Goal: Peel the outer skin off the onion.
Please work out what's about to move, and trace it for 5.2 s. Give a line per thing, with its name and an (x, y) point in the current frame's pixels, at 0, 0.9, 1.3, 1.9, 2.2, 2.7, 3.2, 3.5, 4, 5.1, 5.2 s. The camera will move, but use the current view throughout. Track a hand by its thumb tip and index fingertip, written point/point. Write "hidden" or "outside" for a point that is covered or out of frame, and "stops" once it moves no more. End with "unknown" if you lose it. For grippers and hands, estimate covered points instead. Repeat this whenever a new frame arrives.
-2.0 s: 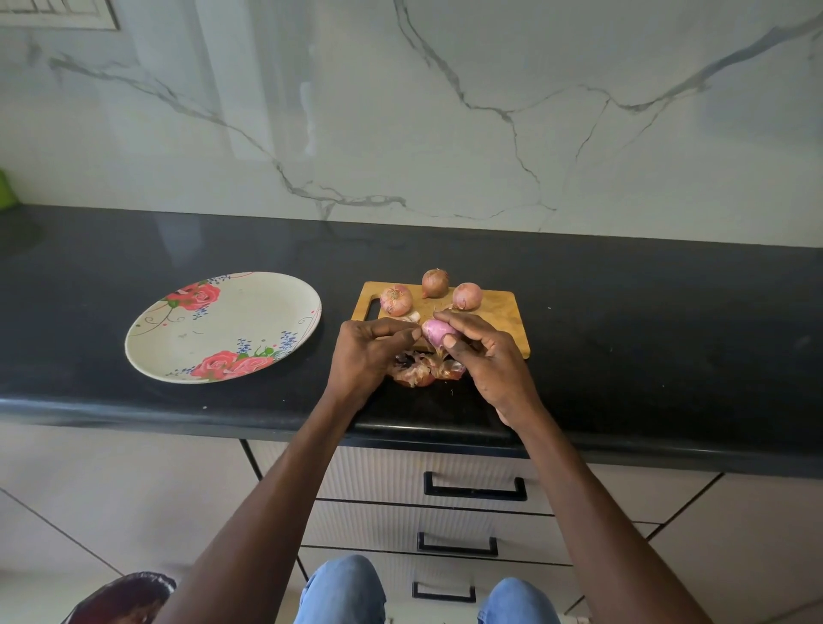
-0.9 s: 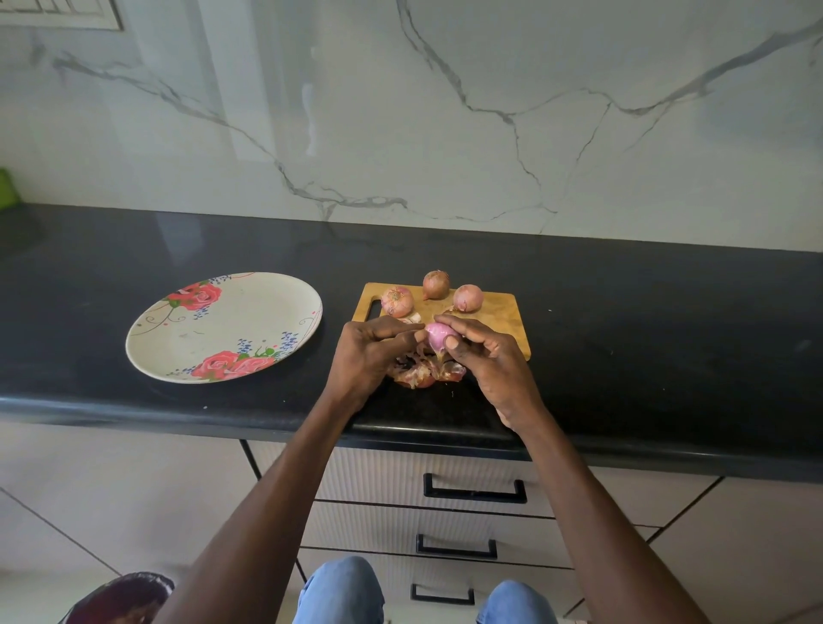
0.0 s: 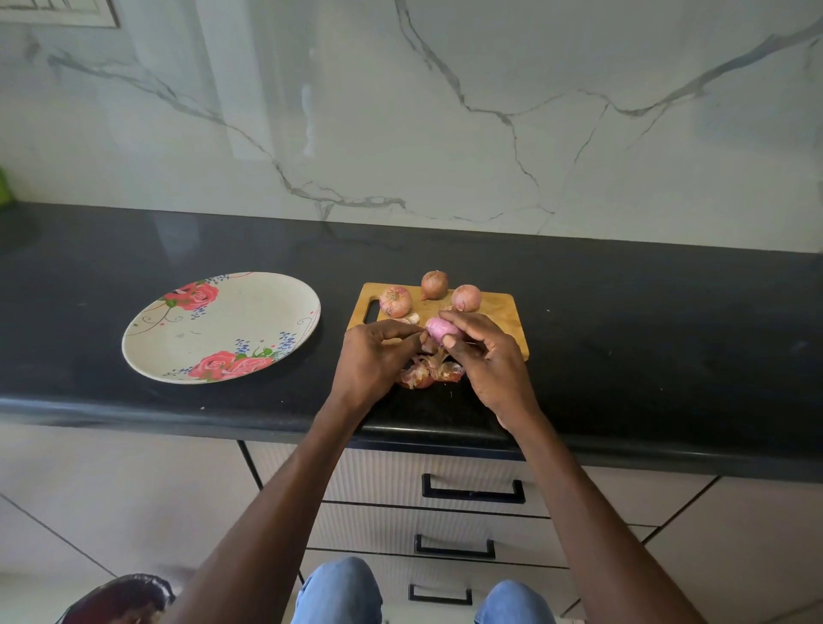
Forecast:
left hand: (421, 335)/(424, 329) (406, 329)/(412, 330) (414, 336)/(414, 303) (422, 341)/(427, 326) (421, 343)/(426, 325) (415, 338)/(426, 323) (424, 337)/(426, 329) (421, 334)/(426, 327) (414, 335)/(419, 333) (423, 335)/(425, 321) (424, 338)/(429, 321)
right hand: (443, 337)/(439, 313) (448, 336)/(440, 312) (459, 329)/(444, 311) (452, 330)/(439, 314) (446, 334)/(437, 316) stops

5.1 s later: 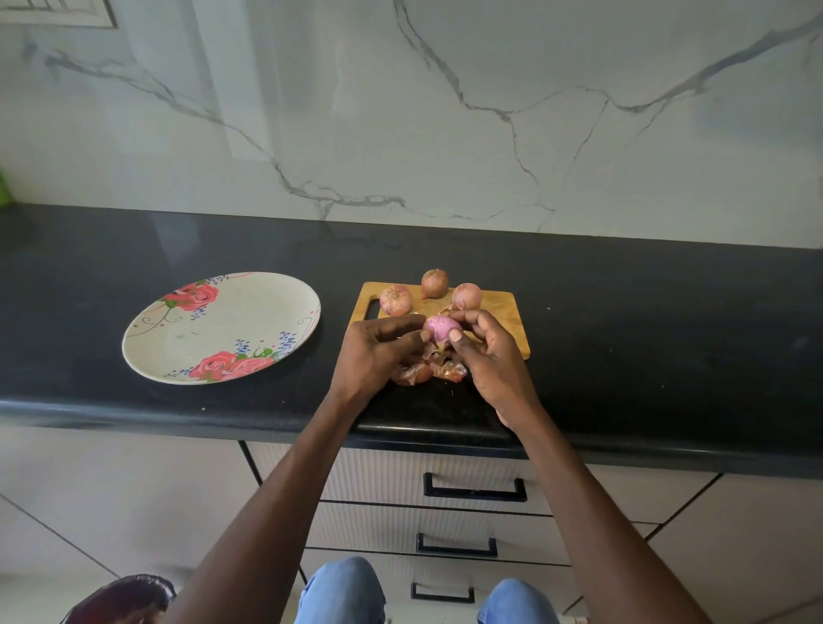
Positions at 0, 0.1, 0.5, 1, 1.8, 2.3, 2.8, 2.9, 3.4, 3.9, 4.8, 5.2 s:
left hand: (423, 334)/(425, 320) (424, 337)/(429, 320) (423, 336)/(427, 323) (418, 335)/(423, 323) (416, 336)/(422, 338) (412, 335)/(420, 339) (397, 327)/(407, 330) (392, 325)/(403, 328) (434, 344)/(434, 317) (427, 342)/(429, 333) (430, 341)/(436, 322) (396, 328)/(402, 313)
right hand: (446, 326)/(443, 317) (445, 327)/(442, 317) (443, 329)/(440, 323) (445, 330)/(442, 322) (439, 334)/(444, 321) (449, 326)/(445, 319) (462, 324)/(447, 318) stops

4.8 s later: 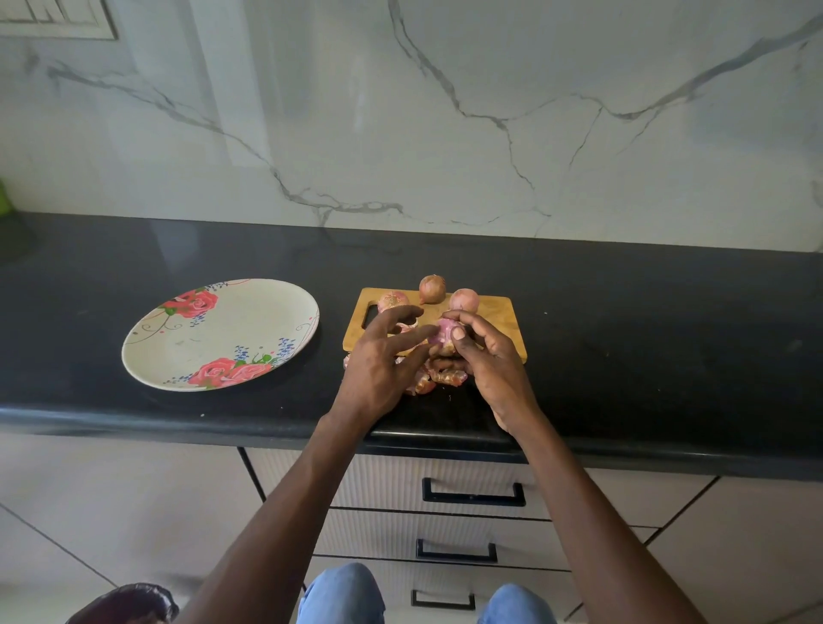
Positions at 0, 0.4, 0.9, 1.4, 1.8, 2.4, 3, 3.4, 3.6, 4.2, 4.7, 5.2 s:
left hand: (428, 346)/(434, 327) (394, 333)/(400, 318) (426, 342)/(430, 329) (411, 339)/(423, 335) (401, 332)/(414, 333) (429, 344)/(433, 330) (419, 345)/(429, 335) (414, 343)/(426, 339) (418, 343)/(427, 336) (429, 346)/(434, 337) (421, 346)/(425, 351) (395, 332)/(405, 333)
right hand: (452, 325)/(441, 313) (456, 326)/(443, 315) (446, 333)/(439, 316) (447, 333)/(440, 315) (436, 344)/(438, 329) (432, 348)/(438, 316) (434, 350)/(440, 321) (432, 353)/(437, 322) (435, 352)/(443, 320) (435, 351)/(444, 322) (434, 351)/(441, 323) (447, 338)/(452, 319)

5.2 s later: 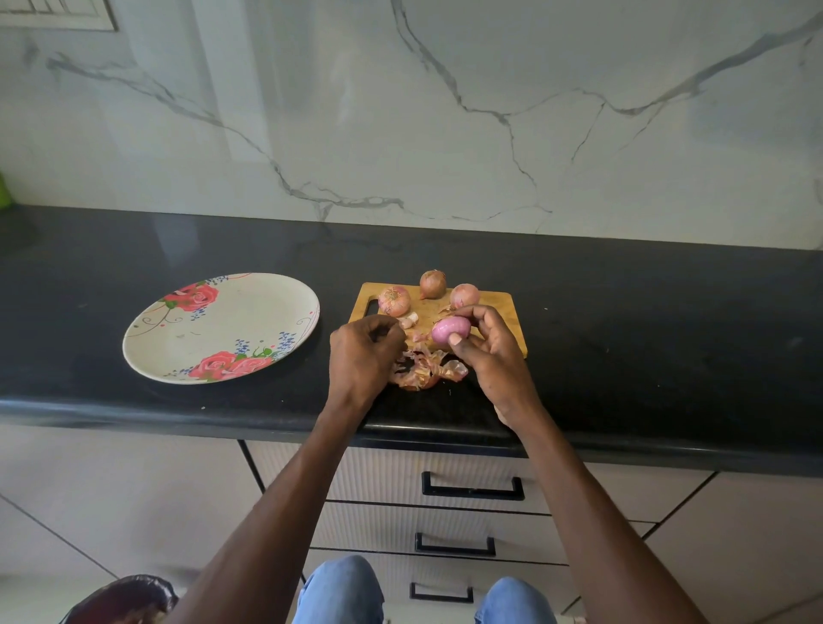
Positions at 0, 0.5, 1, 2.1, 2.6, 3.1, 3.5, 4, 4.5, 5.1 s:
left hand: (396, 327)/(406, 328) (426, 338)/(434, 329) (422, 343)/(428, 344) (426, 323)/(417, 309) (425, 343)/(429, 320) (421, 342)/(427, 327) (416, 337)/(420, 330) (417, 341)/(418, 329) stops
right hand: (448, 333)/(453, 314) (441, 351)/(446, 326) (438, 355)/(438, 326) (450, 331)/(444, 313) (448, 331)/(450, 308) (446, 331)/(449, 311) (444, 336)/(442, 315) (442, 338)/(444, 314) (441, 337)/(446, 314) (435, 342)/(440, 310)

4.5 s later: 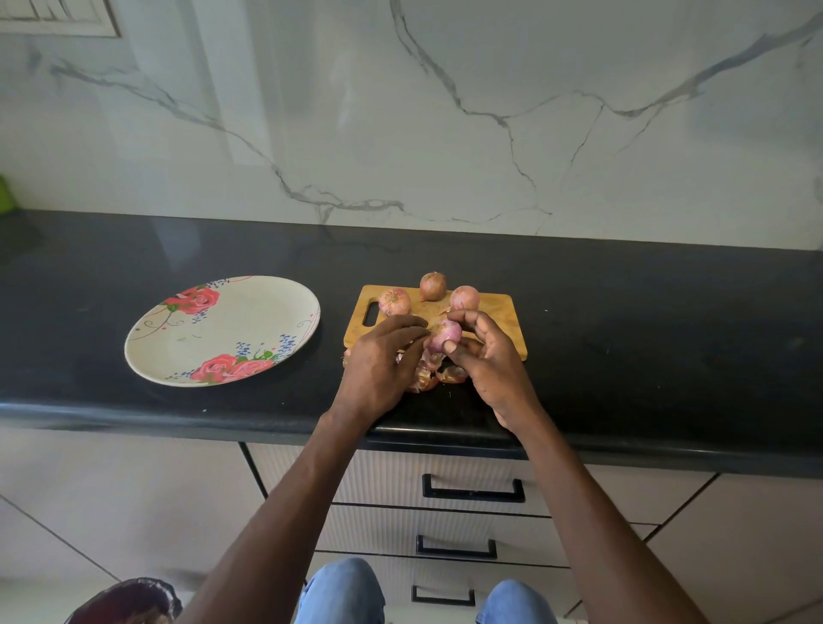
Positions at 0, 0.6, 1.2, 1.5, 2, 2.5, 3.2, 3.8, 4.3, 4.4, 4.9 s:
left hand: (420, 342)/(426, 329) (422, 342)/(423, 334) (425, 336)/(424, 327) (424, 332)/(424, 330) (423, 335)/(427, 324) (417, 328)/(419, 328) (418, 330)/(418, 335) (395, 328)/(403, 297) (433, 341)/(432, 320) (431, 341)/(432, 323) (423, 341)/(429, 324)
right hand: (440, 339)/(445, 316) (435, 344)/(439, 312) (439, 344)/(440, 313) (441, 341)/(441, 312) (444, 338)/(443, 312) (437, 343)/(439, 317) (434, 348)/(429, 324) (437, 343)/(442, 324) (449, 336)/(447, 311) stops

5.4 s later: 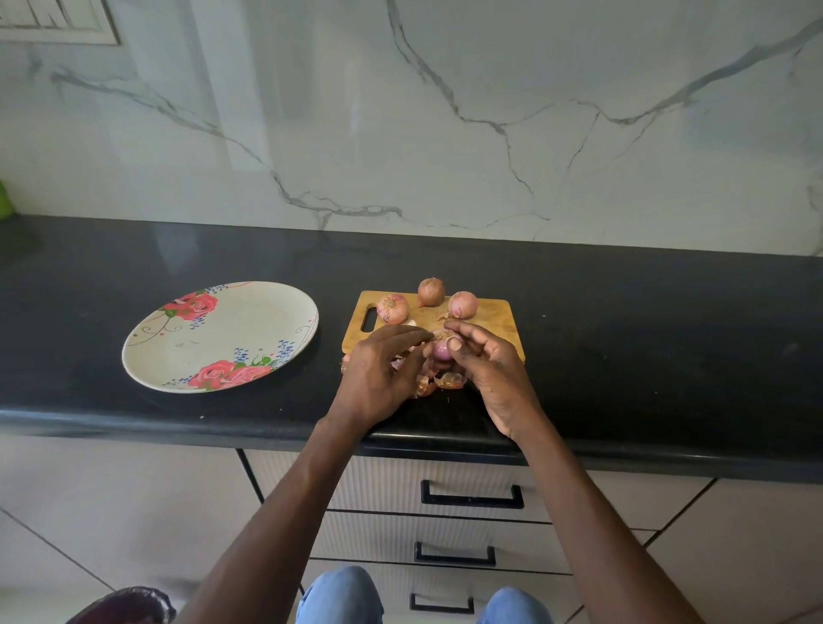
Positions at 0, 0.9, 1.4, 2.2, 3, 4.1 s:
left hand: (424, 345)/(428, 330) (424, 345)/(431, 338) (420, 342)/(425, 344) (419, 347)/(424, 340) (394, 335)/(407, 312) (397, 329)/(405, 321)
right hand: (446, 340)/(444, 322) (451, 331)/(436, 330) (446, 339)/(436, 329) (442, 347)/(436, 326) (443, 360)/(437, 325) (437, 363)/(433, 324)

